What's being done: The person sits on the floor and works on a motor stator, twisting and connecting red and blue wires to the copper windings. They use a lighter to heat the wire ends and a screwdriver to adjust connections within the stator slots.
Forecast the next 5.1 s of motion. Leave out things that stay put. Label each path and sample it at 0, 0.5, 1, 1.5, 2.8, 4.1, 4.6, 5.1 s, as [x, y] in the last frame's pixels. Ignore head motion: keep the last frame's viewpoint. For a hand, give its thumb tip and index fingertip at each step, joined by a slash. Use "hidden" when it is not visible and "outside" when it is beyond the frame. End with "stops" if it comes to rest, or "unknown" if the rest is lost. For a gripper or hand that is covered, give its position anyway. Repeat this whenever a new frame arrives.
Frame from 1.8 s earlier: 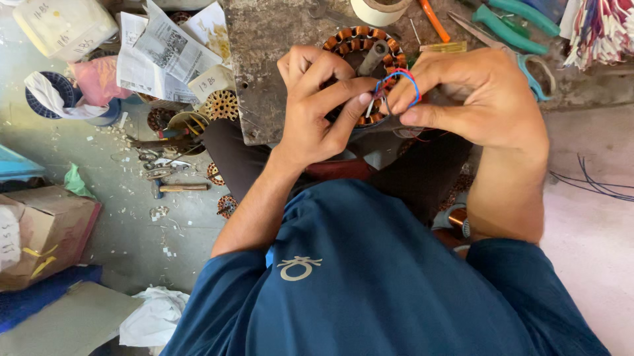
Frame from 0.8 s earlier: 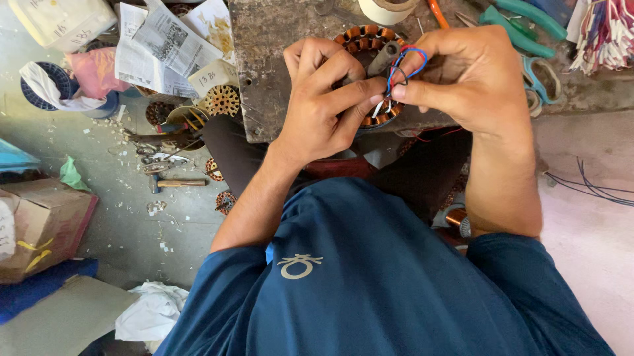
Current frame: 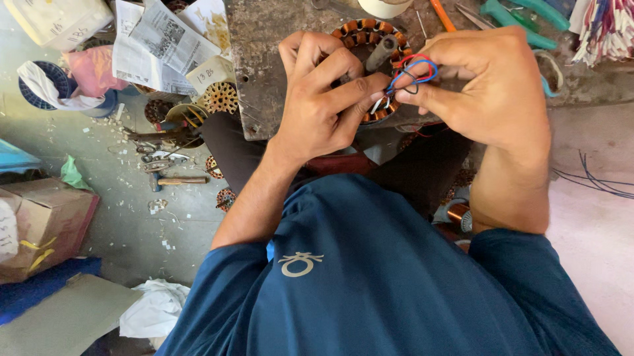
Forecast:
red, blue and black lead wires: [413, 71] [399, 83] [406, 60] [405, 56] [397, 62] [392, 98] [392, 119] [397, 120]
right hand: [403, 90]/[407, 78] [395, 84]/[406, 78] [399, 86]/[405, 72] [400, 83]/[401, 56] [393, 80]/[401, 69] [404, 129]/[415, 125] [410, 166]/[424, 130] [407, 126]/[429, 118]

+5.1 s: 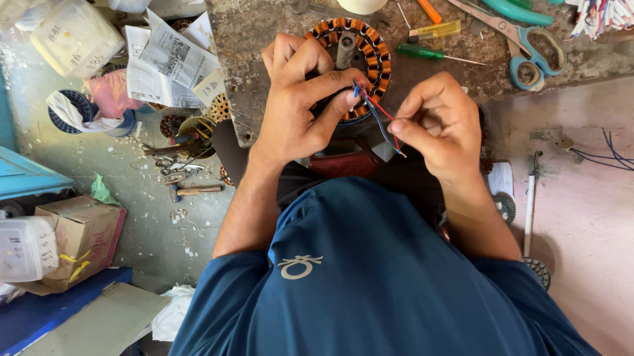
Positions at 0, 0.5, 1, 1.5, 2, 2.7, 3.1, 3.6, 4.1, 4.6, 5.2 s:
copper-wound motor stator: [346, 69] [347, 68] [347, 67] [349, 66] [345, 69] [342, 66] [343, 68] [343, 69] [344, 65] [333, 67] [332, 74]
red, blue and black lead wires: [378, 115] [376, 117] [377, 97] [383, 116] [376, 110] [381, 114] [380, 112] [375, 109] [385, 110] [323, 29] [403, 90]
left hand: [361, 102]/[362, 81] [362, 101]/[364, 80] [359, 98]/[362, 78] [360, 96]/[363, 80] [358, 95]/[361, 78] [356, 97]/[356, 77] [357, 97]/[360, 79] [358, 97]/[357, 79] [356, 92]/[359, 69] [330, 81]/[330, 29] [342, 97]/[340, 64]
right hand: [392, 120]/[412, 109] [392, 133]/[397, 130] [422, 78]/[412, 82] [413, 138]/[416, 115] [360, 115]/[373, 110] [389, 132]/[398, 125] [392, 136]/[396, 127] [370, 130]/[373, 123] [400, 135]/[399, 132] [395, 62]/[419, 51] [349, 93]/[372, 73]

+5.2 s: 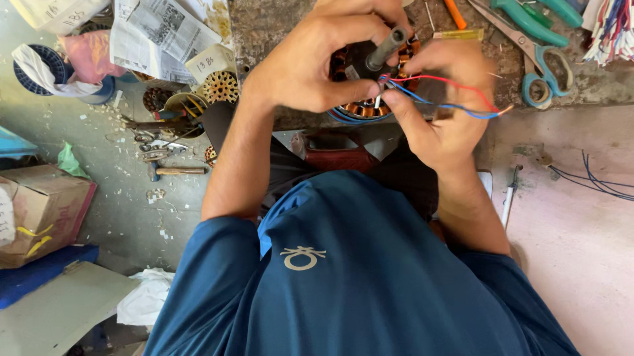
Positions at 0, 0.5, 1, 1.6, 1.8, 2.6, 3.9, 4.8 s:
red, blue and black lead wires: [441, 93] [414, 132] [416, 128] [408, 120] [411, 125] [419, 83] [413, 97] [365, 150]
left hand: [373, 93]/[381, 58] [370, 90]/[378, 70] [370, 86]/[378, 70] [368, 85]/[378, 67] [370, 84]/[381, 67] [359, 82]/[379, 25] [395, 96]/[395, 83] [383, 97]/[389, 80]
right hand: [383, 90]/[412, 71] [380, 81]/[388, 79] [385, 88]/[390, 85] [387, 85]/[401, 83] [390, 80]/[399, 79] [363, 106]/[387, 77] [397, 91]/[398, 76] [390, 95]/[395, 91]

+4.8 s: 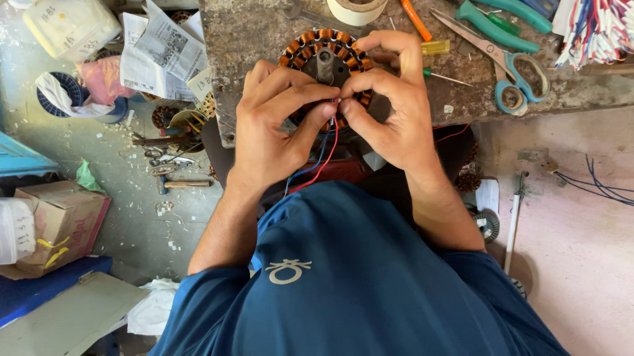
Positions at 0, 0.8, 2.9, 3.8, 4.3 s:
copper-wound motor stator: [326, 77] [321, 79] [297, 82] [301, 85] [309, 84]
red, blue and black lead wires: [322, 158] [339, 159] [337, 54] [342, 56] [328, 49]
right hand: [346, 106]/[350, 101] [349, 137]/[347, 96] [322, 123]/[328, 92] [334, 117]/[331, 89] [331, 118]/[331, 82]

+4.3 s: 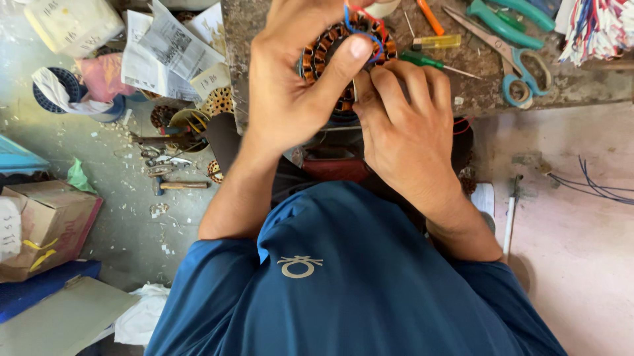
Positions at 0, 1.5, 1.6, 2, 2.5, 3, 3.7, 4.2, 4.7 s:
red, blue and black lead wires: [365, 35] [397, 132] stops
thin copper wire piece: hidden hidden hidden hidden [437, 157] hidden hidden [387, 154] [403, 143]
left hand: [361, 44]/[358, 15] [415, 204]/[432, 204] [422, 194]/[436, 190] [461, 182]/[484, 154] [377, 167]/[383, 151] [234, 98]/[232, 108] [287, 104]/[287, 110] [369, 178]/[377, 140] [352, 160]/[348, 139]

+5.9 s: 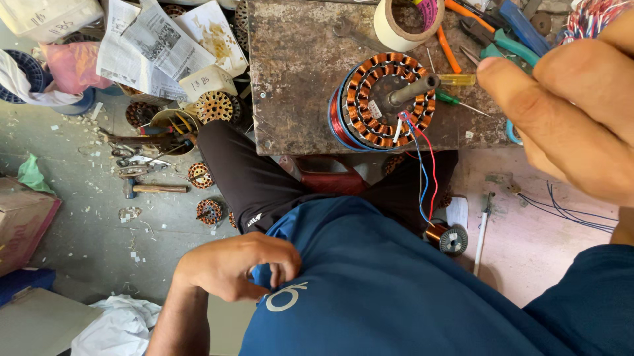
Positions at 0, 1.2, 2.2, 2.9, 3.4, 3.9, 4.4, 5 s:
copper-wound motor stator: [384, 102] [384, 102] [384, 102] [384, 102] [379, 95] [384, 96] [386, 95] [396, 96]
thin copper wire piece: hidden hidden hidden [424, 60] [460, 35] [454, 41] [445, 51] hidden
left hand: [266, 300]/[290, 283] [268, 299]/[285, 285] [346, 176]/[347, 161] [436, 82]/[428, 53] [452, 55]/[456, 51] [446, 63]/[445, 51] [445, 71]/[446, 57] [461, 69]/[468, 58]
right hand: [531, 89]/[492, 78] [450, 74]/[448, 58] [429, 72]/[421, 54] [471, 83]/[473, 85] [408, 98]/[422, 66] [394, 113]/[405, 71] [404, 104]/[406, 70] [409, 102]/[421, 91]

